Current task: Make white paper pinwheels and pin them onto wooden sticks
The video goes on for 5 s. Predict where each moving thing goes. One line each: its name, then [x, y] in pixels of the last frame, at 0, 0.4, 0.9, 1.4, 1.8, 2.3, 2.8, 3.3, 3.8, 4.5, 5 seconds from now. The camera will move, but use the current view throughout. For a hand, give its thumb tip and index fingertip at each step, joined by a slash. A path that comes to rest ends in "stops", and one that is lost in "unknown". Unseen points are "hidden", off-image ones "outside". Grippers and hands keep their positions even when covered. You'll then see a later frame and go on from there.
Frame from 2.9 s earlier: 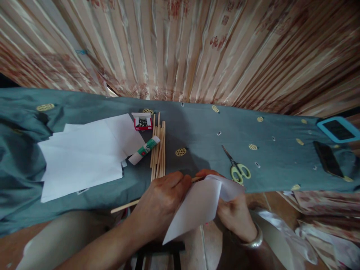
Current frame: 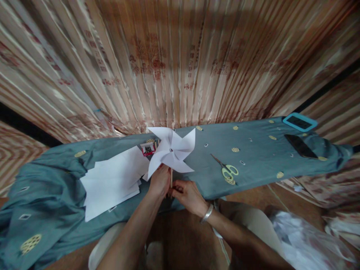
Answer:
white paper pinwheel on wooden stick: [171, 151] [183, 142] [185, 137] [203, 148] [204, 149] [196, 143] [207, 150] [202, 147] [202, 146] [200, 145] [185, 138]
left hand: [173, 156]/[176, 155] [183, 165]/[181, 161] [186, 166]/[184, 163] [197, 177]/[194, 174] [197, 177]/[195, 175] [194, 171]/[190, 169] [199, 179]/[199, 177] [197, 176]/[196, 173] [197, 176]/[195, 175] [195, 174]/[195, 172] [190, 168]/[188, 166]
right hand: [171, 190]/[169, 194] [177, 183]/[177, 188] [190, 175]/[189, 177] [233, 153]/[229, 131] [231, 155]/[222, 141] [227, 165]/[216, 164] [228, 158]/[221, 140] [212, 170]/[198, 160] [238, 161]/[232, 137] [212, 176]/[197, 163] [185, 191]/[187, 195]

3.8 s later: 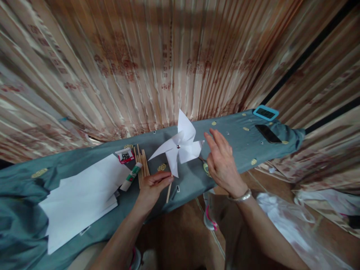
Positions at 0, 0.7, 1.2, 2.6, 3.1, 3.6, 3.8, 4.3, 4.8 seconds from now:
white paper pinwheel on wooden stick: [178, 147] [176, 146] [161, 141] [230, 123] stops
left hand: [175, 178]/[175, 177] [173, 177]/[174, 174] [168, 171]/[167, 169] [172, 175]/[171, 171] [173, 175]/[171, 172] [174, 176]/[172, 172] [174, 181]/[174, 176] [138, 182]/[143, 179] [129, 185]/[133, 174]
right hand: [212, 157]/[204, 135] [190, 176]/[174, 165] [165, 196]/[168, 199] [238, 146]/[240, 148] unknown

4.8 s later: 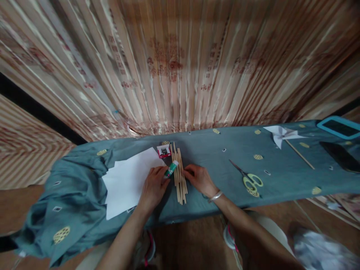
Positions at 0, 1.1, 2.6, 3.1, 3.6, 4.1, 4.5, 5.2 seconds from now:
square white paper sheet: [127, 189] [127, 189] [173, 178] [210, 185] [211, 186] [218, 182] stops
left hand: [166, 178]/[170, 168] [151, 189]/[146, 171] [150, 167]/[153, 165] [196, 165]/[194, 164] [196, 172]/[194, 161] [207, 187]/[208, 176] [219, 204]/[225, 189] [220, 209]/[222, 189]
right hand: [183, 172]/[183, 174] [184, 170]/[182, 169] [209, 158]/[194, 160] [223, 199]/[220, 166] [224, 206]/[213, 197] [230, 184]/[227, 173] [229, 182]/[223, 174] [228, 181]/[222, 173]

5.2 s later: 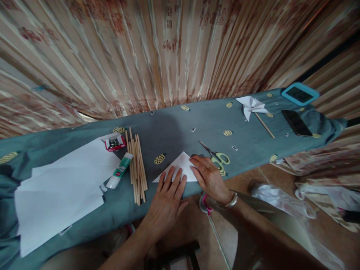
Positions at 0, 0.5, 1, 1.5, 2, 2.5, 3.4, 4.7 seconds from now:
left hand: [185, 199]/[187, 178] [185, 199]/[186, 178] [188, 200]/[186, 178] [188, 199]/[186, 178] [185, 198]/[191, 180] [185, 197]/[191, 181] [174, 194]/[175, 183] [179, 189]/[182, 178]
right hand: [193, 168]/[187, 160] [192, 168]/[188, 160] [191, 168]/[188, 161] [185, 183]/[179, 173] [204, 187]/[200, 180] [215, 186]/[214, 175] [214, 187]/[206, 182] [214, 180]/[206, 172]

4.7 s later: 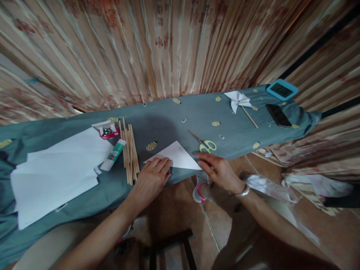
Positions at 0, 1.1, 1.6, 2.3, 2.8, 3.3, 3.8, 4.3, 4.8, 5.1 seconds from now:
square white paper sheet: [176, 157] [177, 163] [171, 163] [169, 164] [169, 164] [168, 163] [167, 163] [166, 163] [172, 164] [172, 162]
left hand: [169, 172]/[171, 162] [174, 187]/[177, 175] [170, 186]/[175, 177] [169, 188]/[175, 176] [169, 188]/[175, 176] [168, 187]/[175, 174] stops
right hand: [200, 163]/[193, 157] [174, 159]/[172, 160] [166, 156]/[163, 150] [163, 157]/[161, 148] [163, 156]/[161, 148] [163, 157]/[161, 148] [163, 159]/[158, 154] [163, 158]/[159, 153] [175, 165]/[170, 157] [174, 169]/[172, 153]

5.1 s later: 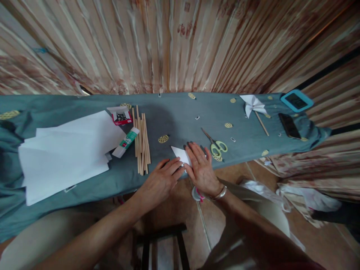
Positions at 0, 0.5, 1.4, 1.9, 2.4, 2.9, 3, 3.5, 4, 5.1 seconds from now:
square white paper sheet: [183, 157] [187, 159] [190, 157] [189, 159] [187, 159] [187, 158] [185, 159] [180, 143] [160, 147] [164, 153]
left hand: [177, 178]/[185, 170] [175, 178]/[184, 170] [175, 177]/[179, 154] [175, 177]/[178, 154] [173, 176]/[179, 155] [177, 173]/[177, 145] [175, 169]/[173, 142] [163, 145]/[163, 138] [167, 150]/[164, 147] [164, 148]/[162, 144]
right hand: [185, 164]/[184, 148] [205, 155]/[208, 139] [188, 176]/[180, 163] [200, 180]/[189, 170] [205, 168]/[200, 162] [189, 163]/[191, 146] [188, 162]/[187, 149] [190, 146]/[188, 138] [192, 134]/[187, 130] [179, 145]/[177, 143]

